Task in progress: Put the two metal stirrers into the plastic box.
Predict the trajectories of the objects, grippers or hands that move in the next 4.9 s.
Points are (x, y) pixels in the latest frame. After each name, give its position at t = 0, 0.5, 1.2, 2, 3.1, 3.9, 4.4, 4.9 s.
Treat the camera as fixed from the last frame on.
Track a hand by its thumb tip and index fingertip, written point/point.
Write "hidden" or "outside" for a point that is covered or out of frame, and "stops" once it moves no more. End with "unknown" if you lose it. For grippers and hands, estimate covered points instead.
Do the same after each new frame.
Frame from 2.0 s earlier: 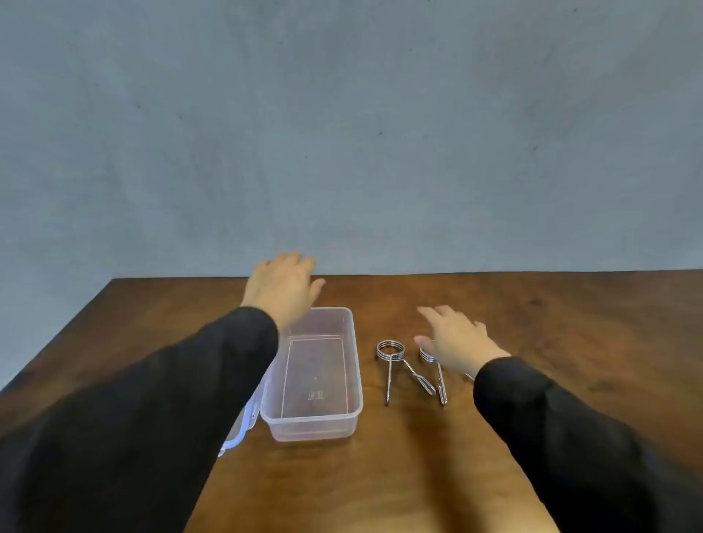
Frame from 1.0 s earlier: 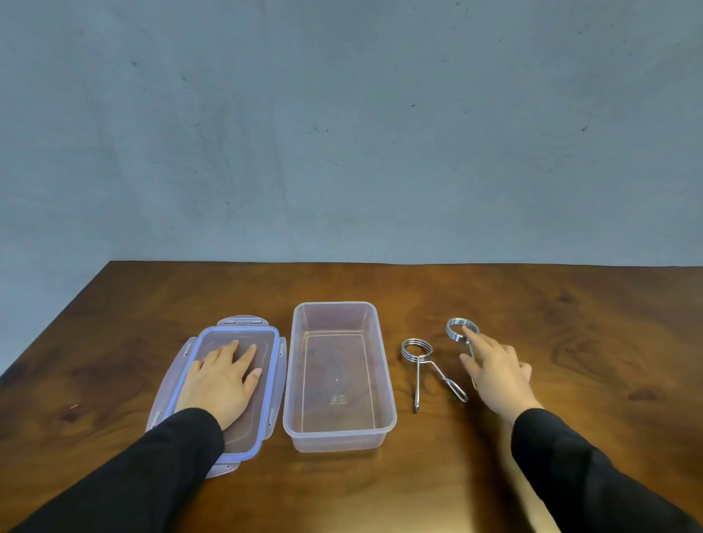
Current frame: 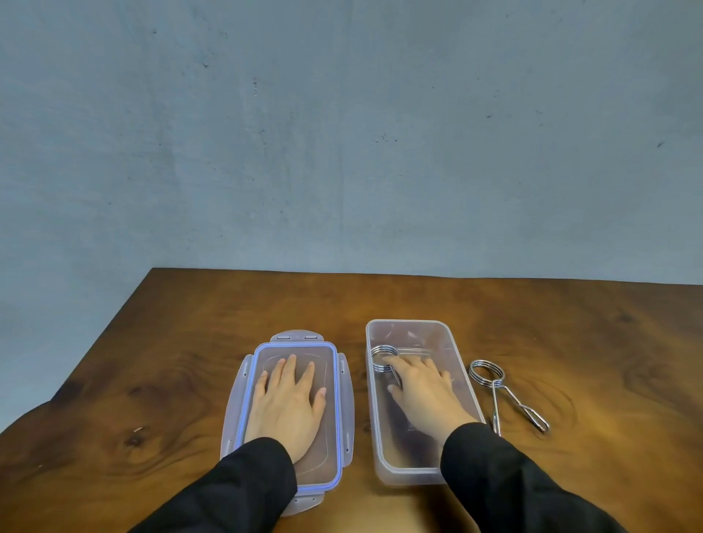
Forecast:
metal coiled stirrer: (499, 390) (499, 390) (504, 381) (396, 366) stops
right hand: (390, 380)/(381, 353) (478, 332)/(485, 306) (501, 392)/(498, 359) (402, 369)/(385, 343) (393, 374)/(385, 345) (388, 367)/(386, 349) (380, 370)/(385, 338) (381, 371)/(385, 340)

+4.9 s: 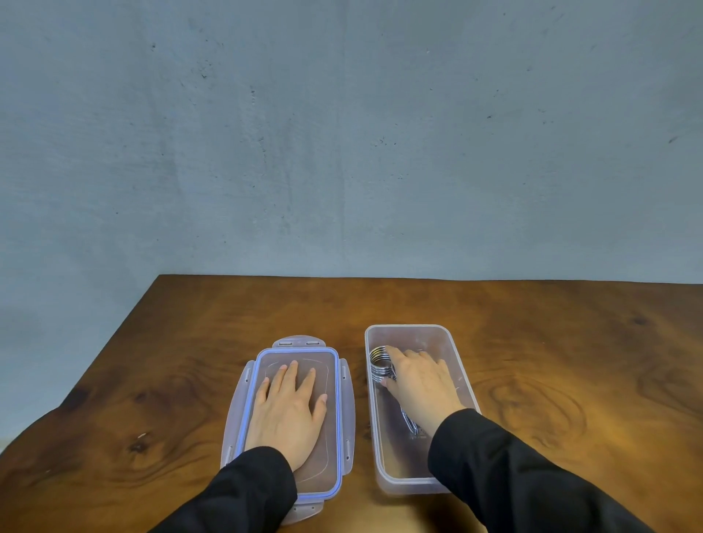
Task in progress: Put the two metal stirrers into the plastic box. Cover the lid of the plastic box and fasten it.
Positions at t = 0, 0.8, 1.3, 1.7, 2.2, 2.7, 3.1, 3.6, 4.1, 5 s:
clear plastic lid with blue rim: (291, 420) (291, 420) (291, 420) (290, 419) (316, 394) (455, 330) (437, 389) (425, 399) (426, 400) (433, 401)
left hand: (324, 390)/(311, 363) (324, 391)/(311, 363) (322, 386)/(312, 371) (362, 394)/(343, 393) (323, 327)/(317, 346) (374, 295)/(389, 303) (366, 360)/(361, 390) (355, 376)/(358, 404) (385, 400)/(364, 373) (449, 487)/(427, 408)
right hand: (382, 377)/(387, 345) (378, 381)/(392, 340) (421, 336)/(428, 318) (460, 374)/(453, 363) (463, 376)/(453, 366) (514, 333)/(480, 353) (489, 380)/(505, 412) (480, 394)/(494, 427) (469, 401)/(459, 381) (438, 340)/(436, 318)

